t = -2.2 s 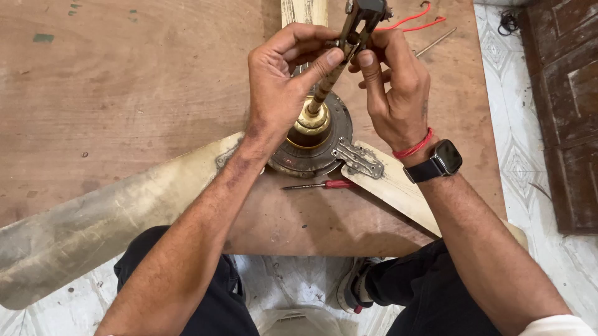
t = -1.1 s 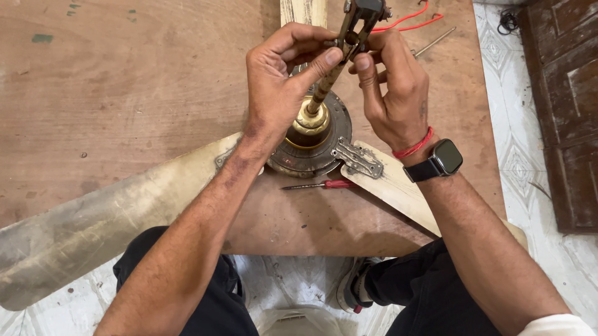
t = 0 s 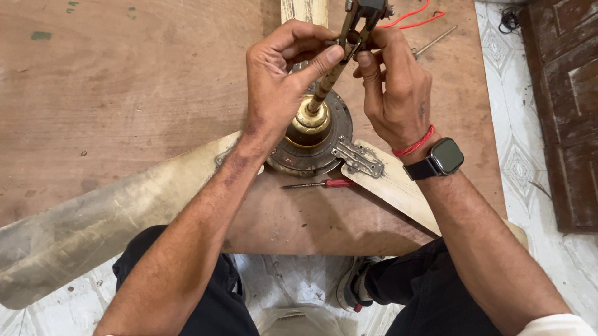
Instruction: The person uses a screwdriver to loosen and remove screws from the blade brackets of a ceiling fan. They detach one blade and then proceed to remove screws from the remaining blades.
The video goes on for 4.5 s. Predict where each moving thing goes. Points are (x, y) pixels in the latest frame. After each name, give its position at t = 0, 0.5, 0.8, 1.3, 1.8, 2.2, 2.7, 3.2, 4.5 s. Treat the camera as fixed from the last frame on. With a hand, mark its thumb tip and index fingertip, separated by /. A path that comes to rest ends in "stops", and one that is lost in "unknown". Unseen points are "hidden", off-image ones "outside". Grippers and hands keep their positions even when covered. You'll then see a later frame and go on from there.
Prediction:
left hand: (336, 53)/(331, 39) (338, 55)/(333, 38) (337, 53)/(333, 36) (334, 48)/(334, 36) (339, 49)/(334, 38) (342, 49)/(336, 39) (337, 45)/(332, 35) (332, 42)/(332, 22) (331, 44)/(334, 27)
right hand: (362, 50)/(368, 37) (367, 45)/(362, 54) (367, 44)/(362, 64) (364, 46)/(366, 37) (368, 43)/(358, 39) (373, 38)/(359, 15) (365, 34)/(350, 39) (357, 45)/(369, 40) (352, 54)/(357, 60)

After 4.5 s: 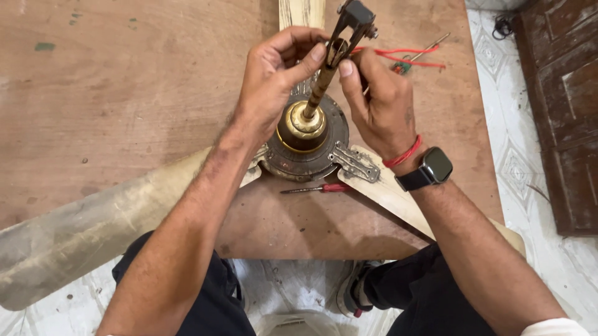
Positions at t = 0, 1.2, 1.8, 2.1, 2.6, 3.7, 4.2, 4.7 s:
red-handled screwdriver: (320, 189) (320, 189) (334, 193) (333, 206) (413, 176) (436, 148) (403, 118) (382, 101)
three-blade ceiling fan with downrod: (302, 133) (310, 115) (307, 107) (307, 107) (307, 107) (307, 107) (306, 107) (300, 109)
left hand: (324, 52)/(327, 37) (300, 169)/(294, 141) (298, 186)/(289, 162) (298, 185)/(290, 159) (295, 186)/(291, 159) (270, 179)/(262, 144) (238, 185)/(211, 110) (228, 186)/(205, 119)
right hand: (344, 62)/(349, 67) (343, 203)/(337, 168) (341, 198)/(343, 181) (339, 205)/(343, 191) (400, 162)/(406, 153) (422, 139)/(455, 105) (393, 112)/(415, 78) (373, 100)/(393, 68)

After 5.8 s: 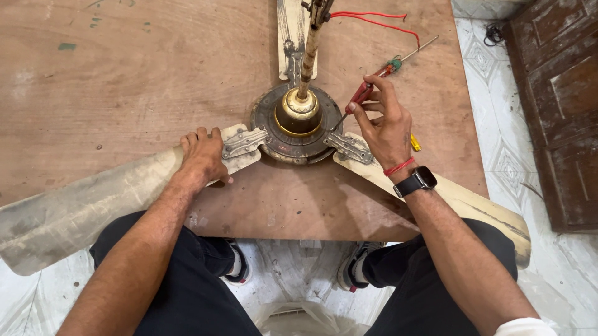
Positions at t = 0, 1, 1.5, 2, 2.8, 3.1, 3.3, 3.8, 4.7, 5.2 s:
right hand: (352, 105)/(367, 78) (353, 102)/(363, 84) (351, 107)/(358, 91) (351, 106)/(367, 94) (356, 106)/(368, 92) (352, 108)/(364, 95) (349, 110)/(362, 95) (354, 106)/(366, 99) (357, 108)/(364, 99) (356, 109)/(359, 97)

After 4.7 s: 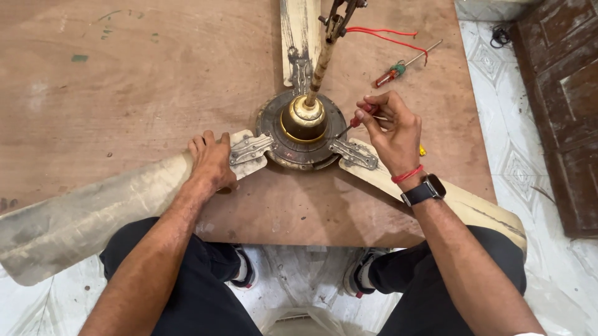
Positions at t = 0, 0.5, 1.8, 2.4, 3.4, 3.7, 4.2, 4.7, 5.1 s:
left hand: (233, 191)/(223, 139) (232, 191)/(224, 141) (236, 193)/(226, 141) (235, 193)/(226, 144) (268, 189)/(271, 146) stops

